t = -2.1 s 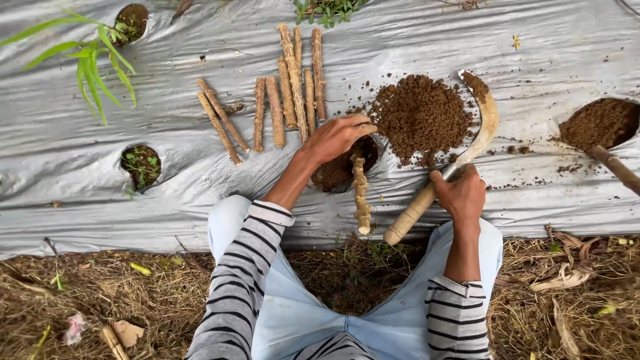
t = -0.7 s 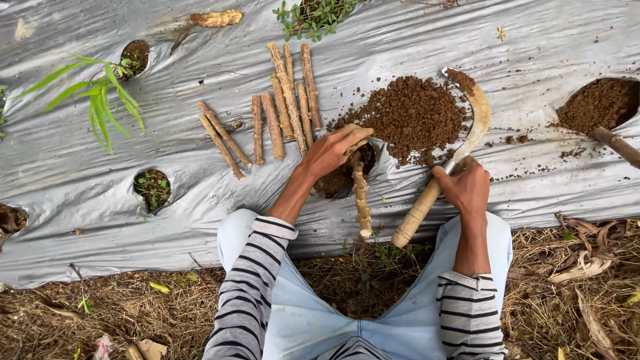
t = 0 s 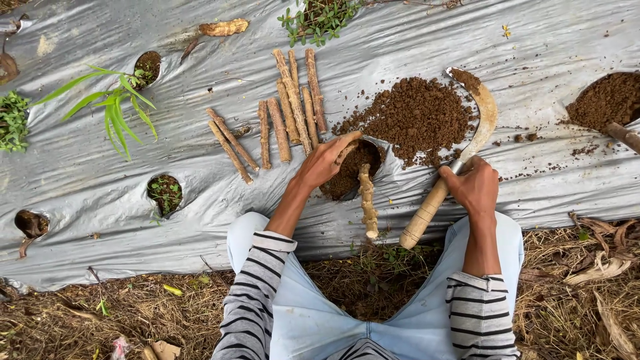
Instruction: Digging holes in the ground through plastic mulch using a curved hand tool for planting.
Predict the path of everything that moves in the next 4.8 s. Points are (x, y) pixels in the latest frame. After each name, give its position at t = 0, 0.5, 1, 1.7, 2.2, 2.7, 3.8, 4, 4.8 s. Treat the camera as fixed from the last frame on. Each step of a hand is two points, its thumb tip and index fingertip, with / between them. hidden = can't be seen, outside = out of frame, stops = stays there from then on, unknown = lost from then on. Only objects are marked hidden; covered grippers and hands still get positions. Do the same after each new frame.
curved sickle with wooden handle: (464, 157) (465, 156) (466, 155) (466, 158) (465, 158) (464, 163) (470, 161) (472, 158) (498, 152)
pile of loose brown soil: (417, 118) (417, 118) (417, 118) (417, 118) (433, 114) (430, 121) (430, 121) (433, 120) (425, 111)
left hand: (336, 154)/(360, 131) (363, 155)/(370, 128) (346, 143)/(368, 123) (389, 132)/(390, 128) (428, 149)/(428, 139) (361, 157)/(371, 155) (383, 152)/(386, 144) (422, 177)/(430, 158) (461, 162)/(470, 147)
right hand: (444, 172)/(459, 174) (445, 171)/(461, 174) (445, 170)/(462, 173) (443, 173)/(461, 177) (443, 172)/(462, 176) (443, 173)/(462, 178) (448, 171)/(466, 178) (459, 167)/(473, 171) (481, 163)/(494, 167)

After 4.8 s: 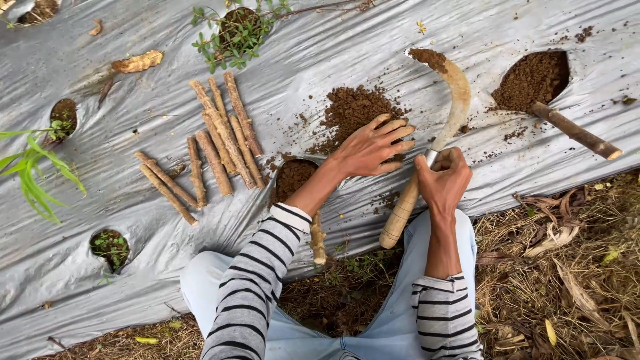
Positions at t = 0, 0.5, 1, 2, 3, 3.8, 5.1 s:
curved sickle with wooden handle: (436, 147) (428, 148) (436, 147) (433, 144) (427, 149) (425, 147) (418, 142)
pile of loose brown soil: (360, 118) (365, 116) (365, 116) (365, 116) (365, 116) (365, 116) (340, 116)
left hand: (404, 161)/(409, 146) (339, 163)/(341, 159) (375, 172)/(379, 161) (360, 151)/(364, 137) (313, 170)/(322, 156) (300, 198)/(304, 192) (394, 124)/(397, 119)
right hand: (423, 159)/(436, 161) (415, 160)/(427, 161) (424, 158)/(433, 160) (419, 158)/(431, 158) (416, 162)/(428, 164) (416, 161)/(426, 161) (406, 150)/(420, 154)

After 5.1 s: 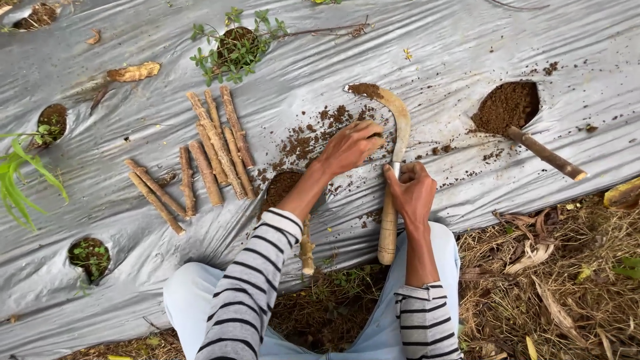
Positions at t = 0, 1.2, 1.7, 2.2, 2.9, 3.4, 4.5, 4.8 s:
curved sickle with wooden handle: (397, 162) (398, 164) (396, 163) (400, 162) (392, 166) (381, 162) stops
pile of loose brown soil: (325, 135) (317, 158) (315, 159) (314, 167) (319, 176) (295, 180) (299, 177) (302, 180)
left hand: (376, 146)/(379, 141) (332, 153)/(334, 150) (330, 152)/(337, 148) (325, 146)/(328, 143) (303, 173)/(310, 162) (351, 169)/(355, 152) (304, 181)/(308, 178) (320, 156)/(325, 144)
right hand: (386, 170)/(400, 174) (389, 174)/(401, 175) (386, 173)/(399, 173) (391, 171)/(403, 170) (383, 174)/(398, 173) (372, 175)/(385, 171) (371, 176)/(385, 169) (374, 173)/(388, 166)

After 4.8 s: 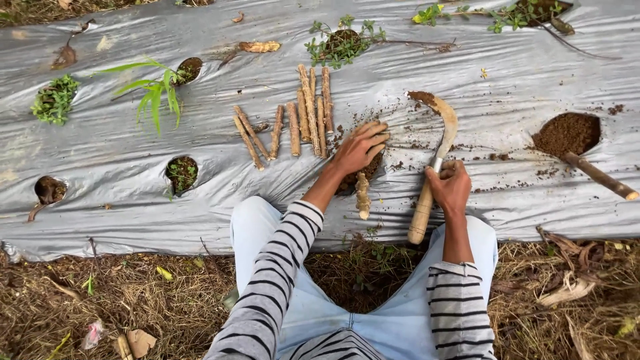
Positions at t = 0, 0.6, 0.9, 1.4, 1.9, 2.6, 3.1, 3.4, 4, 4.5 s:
left hand: (383, 145)/(390, 136) (358, 147)/(361, 140) (341, 178)/(344, 163) (340, 173)/(339, 155) (355, 175)/(360, 172) (343, 191)/(346, 173) (344, 200)/(343, 179) (343, 193)/(337, 172) (348, 193)/(341, 174) (340, 198)/(340, 188)

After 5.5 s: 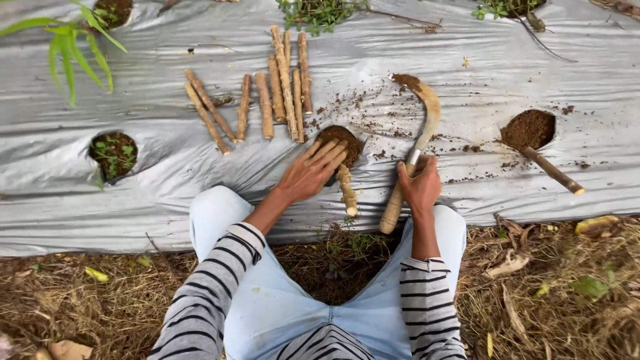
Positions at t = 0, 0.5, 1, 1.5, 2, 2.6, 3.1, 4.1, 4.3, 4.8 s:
curved sickle with wooden handle: (417, 150) (417, 152) (411, 156) (409, 167) (411, 161) (409, 164) (423, 185) (221, 200) (217, 201) (218, 191)
left hand: (333, 168)/(347, 153) (331, 169)/(341, 147) (327, 180)/(354, 163) (327, 199)/(323, 175) (343, 197)/(328, 172) (343, 192)/(323, 170) (346, 200)/(329, 177) (140, 145)/(143, 133) (122, 155)/(122, 136) (132, 158)/(130, 135)
right hand: (400, 165)/(418, 161) (401, 168)/(419, 163) (395, 171)/(413, 165) (395, 185)/(408, 174) (399, 179)/(408, 170) (395, 181)/(403, 178) (406, 199)/(408, 197) (207, 212)/(208, 213) (203, 214)/(205, 215) (204, 206)/(208, 210)

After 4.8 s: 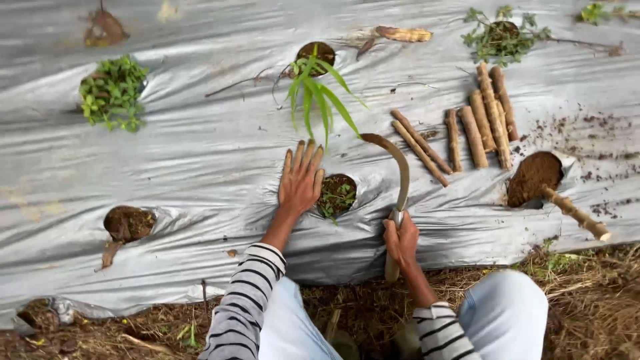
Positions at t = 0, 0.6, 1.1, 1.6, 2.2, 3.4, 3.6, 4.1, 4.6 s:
curved sickle with wooden handle: (401, 203) (399, 179) (383, 181) (381, 179) (382, 175) (376, 185) stops
left hand: (323, 170)/(322, 147) (326, 169)/(330, 150) (323, 176)/(324, 153) (325, 178)/(322, 153) (328, 212)/(313, 198) (317, 181)/(319, 184) (320, 205)/(314, 206) (317, 203)/(316, 208) (318, 201)/(314, 202)
right hand: (385, 218)/(388, 222) (391, 186)/(394, 198) (378, 182)/(390, 196) (375, 182)/(391, 196) (371, 186)/(393, 189) (366, 193)/(387, 198) stops

